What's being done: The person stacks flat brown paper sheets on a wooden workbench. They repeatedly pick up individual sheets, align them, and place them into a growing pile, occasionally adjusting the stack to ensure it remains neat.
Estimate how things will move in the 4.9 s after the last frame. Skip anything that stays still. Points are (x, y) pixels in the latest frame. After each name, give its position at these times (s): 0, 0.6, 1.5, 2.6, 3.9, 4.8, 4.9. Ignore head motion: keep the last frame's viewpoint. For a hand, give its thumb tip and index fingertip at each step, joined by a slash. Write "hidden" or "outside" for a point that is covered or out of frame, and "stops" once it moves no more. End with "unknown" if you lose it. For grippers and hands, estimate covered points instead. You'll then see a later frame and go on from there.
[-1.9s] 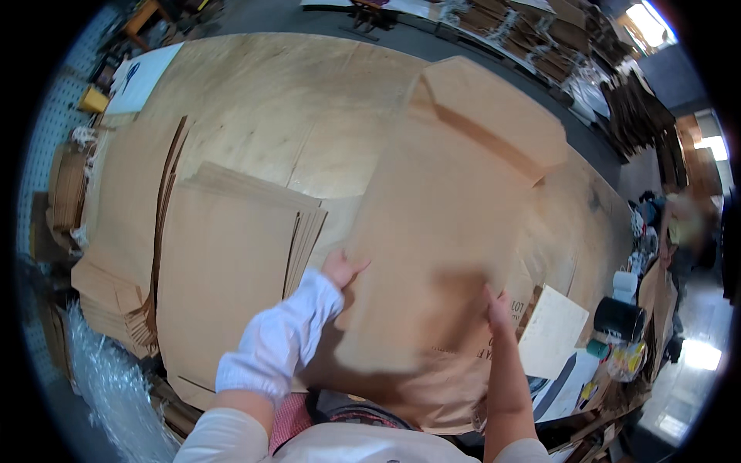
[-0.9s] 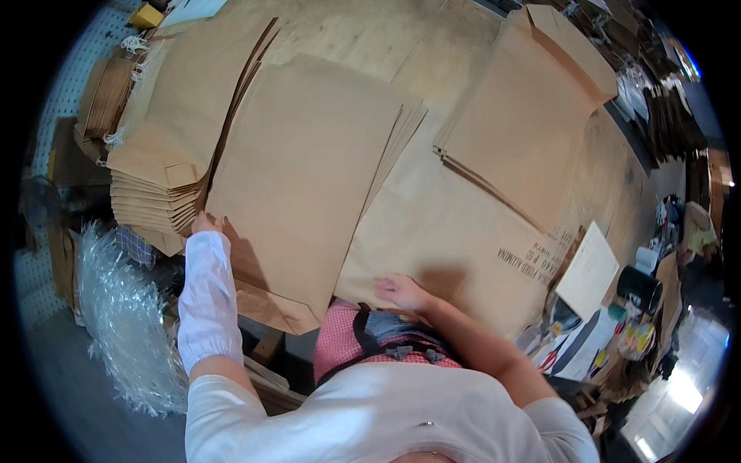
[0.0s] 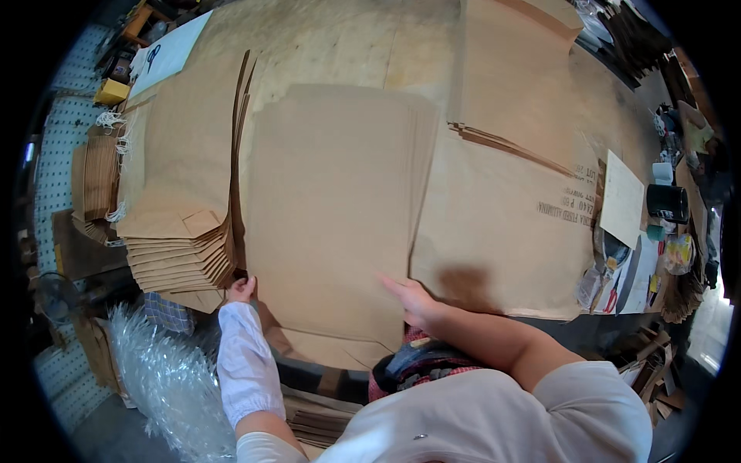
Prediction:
stack of flat brown paper bags: (333, 220) (330, 241) (367, 114) (361, 148) (359, 157) (352, 141) (351, 139)
left hand: (253, 273)/(246, 272) (259, 327)/(251, 289) (473, 179)/(460, 155) (304, 237)/(283, 212) (313, 239)/(301, 209) (281, 225)/(272, 214) (279, 220)/(274, 209)
right hand: (386, 278)/(379, 279) (400, 279)/(386, 287) (512, 291)/(505, 290) (415, 234)/(437, 211) (395, 237)/(412, 209) (365, 253)/(355, 233) (367, 234)/(359, 224)

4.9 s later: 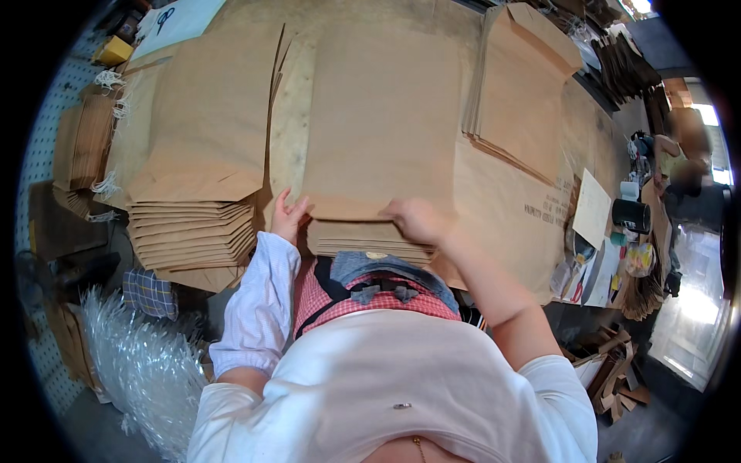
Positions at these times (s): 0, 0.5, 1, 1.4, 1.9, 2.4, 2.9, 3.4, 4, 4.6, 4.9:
left hand: (304, 201)/(295, 190) (306, 210)/(305, 212) (303, 191)/(303, 195) (308, 148)/(309, 155) (309, 188)/(310, 198) (303, 206)/(302, 210) (300, 182)/(302, 183) (299, 176)/(297, 184) (299, 193)/(300, 196) (306, 191)/(305, 198) (307, 209)/(307, 208)
right hand: (397, 218)/(388, 209) (432, 226)/(439, 216) (461, 218)/(460, 217) (395, 232)/(397, 207) (400, 208)/(405, 198) (450, 225)/(450, 228) (460, 216)/(460, 214) (405, 206)/(402, 201) (450, 242)/(456, 235) (410, 212)/(410, 209) (442, 245)/(452, 239)

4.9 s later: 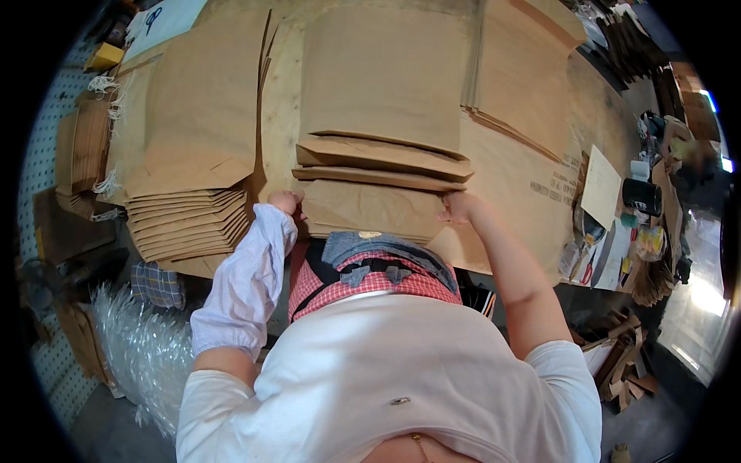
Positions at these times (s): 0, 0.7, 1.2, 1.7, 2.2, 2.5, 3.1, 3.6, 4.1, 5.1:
left hand: (301, 192)/(301, 191) (297, 178)/(295, 187) (291, 159)/(295, 161) (295, 176)/(295, 184) (286, 158)/(294, 158) (284, 144)/(284, 151) (289, 171)/(294, 174) (290, 174)/(288, 182) (290, 167)/(294, 169) (290, 168)/(297, 168)
right hand: (441, 222)/(452, 216) (402, 190)/(412, 190) (421, 232)/(427, 220) (397, 188)/(412, 189) (419, 234)/(424, 222) (396, 204)/(393, 192) (436, 234)/(439, 226) (400, 194)/(402, 193) (428, 243)/(429, 229) (430, 234)/(436, 228)

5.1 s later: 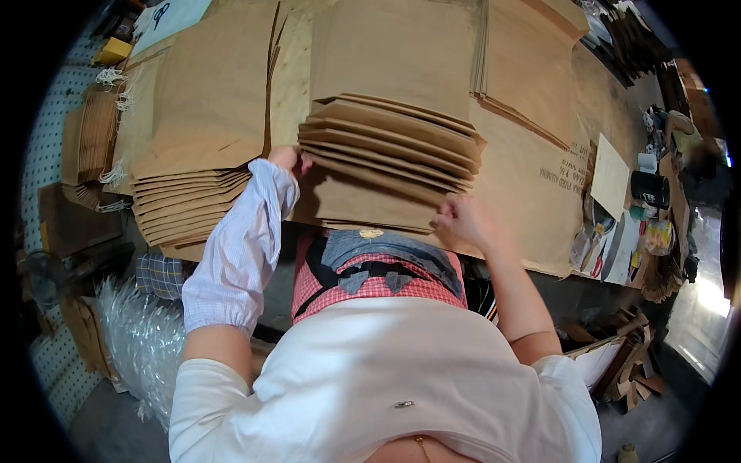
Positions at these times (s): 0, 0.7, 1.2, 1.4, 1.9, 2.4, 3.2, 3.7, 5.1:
left hand: (297, 152)/(303, 152) (307, 180)/(309, 184) (296, 135)/(305, 135) (290, 136)/(297, 142) (301, 180)/(301, 185) (289, 138)/(293, 142) (299, 125)/(304, 128) (299, 191)/(299, 194) (300, 121)/(309, 123)
right hand: (440, 219)/(446, 214) (420, 192)/(426, 185) (408, 223)/(408, 198) (405, 202)/(399, 185) (446, 214)/(450, 205) (409, 201)/(400, 185) (404, 213)/(396, 183) (421, 201)/(424, 189) (405, 212)/(398, 184)

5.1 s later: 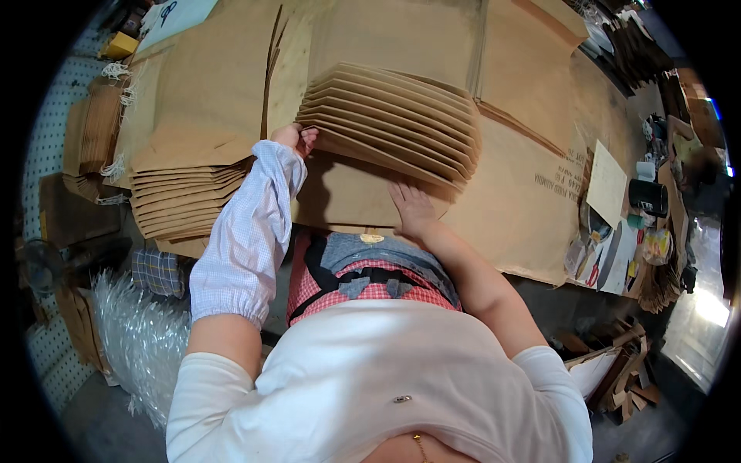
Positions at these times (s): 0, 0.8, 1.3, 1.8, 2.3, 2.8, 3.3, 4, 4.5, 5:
left hand: (299, 124)/(308, 126) (299, 186)/(302, 190) (298, 188)/(305, 192) (303, 128)/(308, 128) (301, 192)/(305, 200) (300, 117)/(304, 119) (305, 193)/(306, 190) (298, 182)/(300, 180) (308, 170)/(312, 172) (297, 161)/(303, 161)
right hand: (399, 216)/(393, 188) (486, 232)/(439, 239) (569, 351)/(518, 368) (402, 218)/(394, 188) (423, 201)/(424, 201) (400, 221)/(392, 186) (421, 198)/(420, 185) (413, 193)/(406, 183) (446, 235)/(444, 225) (414, 196)/(407, 193)

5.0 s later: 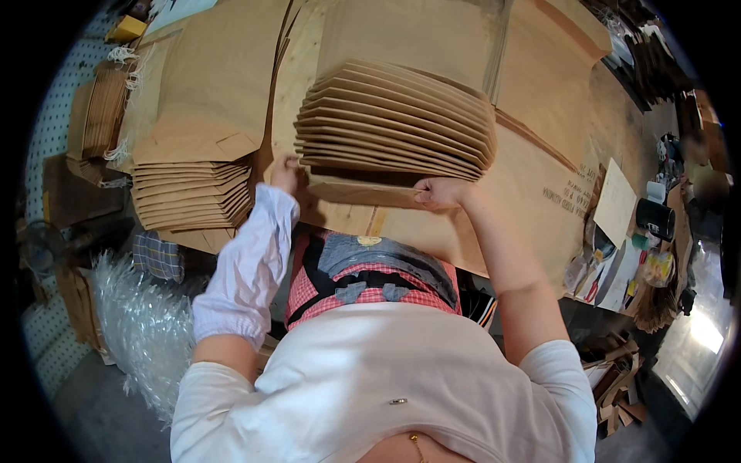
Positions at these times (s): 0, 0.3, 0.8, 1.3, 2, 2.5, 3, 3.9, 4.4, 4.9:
stack of flat brown paper bags: (401, 104) (404, 103) (398, 103) (408, 96) (404, 86) (399, 103) (394, 108) (389, 108) (383, 111) (378, 108)
left hand: (302, 156)/(308, 157) (317, 194)/(319, 195) (303, 198)/(303, 200) (311, 106)/(308, 95) (405, 217)/(406, 165) (391, 196)/(389, 155) (329, 178)/(308, 163) (324, 188)/(307, 167) (323, 157)/(310, 160) (308, 168)/(299, 169)
right hand: (418, 201)/(412, 197) (428, 179)/(429, 167) (457, 197)/(454, 190) (441, 133)/(445, 121) (411, 194)/(409, 182) (411, 210)/(410, 199) (443, 189)/(463, 171) (438, 195)/(459, 173) (432, 172)/(453, 172) (440, 139)/(438, 139)

